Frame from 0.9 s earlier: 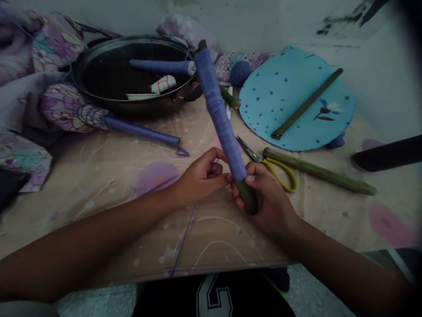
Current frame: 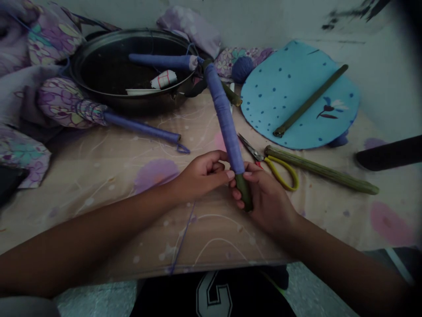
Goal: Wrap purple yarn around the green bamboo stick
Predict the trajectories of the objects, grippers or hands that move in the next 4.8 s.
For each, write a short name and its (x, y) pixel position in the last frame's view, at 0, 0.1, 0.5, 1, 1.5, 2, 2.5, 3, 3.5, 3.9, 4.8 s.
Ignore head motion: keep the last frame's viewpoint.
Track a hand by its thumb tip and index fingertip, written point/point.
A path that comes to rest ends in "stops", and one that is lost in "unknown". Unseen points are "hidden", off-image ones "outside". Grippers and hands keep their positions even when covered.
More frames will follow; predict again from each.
green bamboo stick wrapped in purple yarn: (228, 134) (228, 134) (229, 137) (219, 137) (225, 139) (228, 138) (228, 126) (230, 127) (221, 131) (226, 129) (217, 133)
left hand: (237, 174)/(237, 167) (237, 173)/(239, 167) (239, 176)/(237, 167) (237, 176)/(230, 167) (238, 175)/(232, 170) (239, 176)/(241, 169) (242, 177)/(238, 171) (241, 179)/(240, 170) (237, 178)/(234, 169) (243, 179)/(247, 166) (239, 176)/(241, 168)
right hand: (242, 176)/(238, 173) (242, 176)/(237, 172) (242, 174)/(238, 173) (235, 176)/(233, 176) (237, 176)/(235, 178) (242, 177)/(235, 174) (239, 175)/(238, 180) (238, 181)/(236, 181) (234, 177)/(231, 178) (240, 177)/(234, 171) (237, 171)/(237, 171)

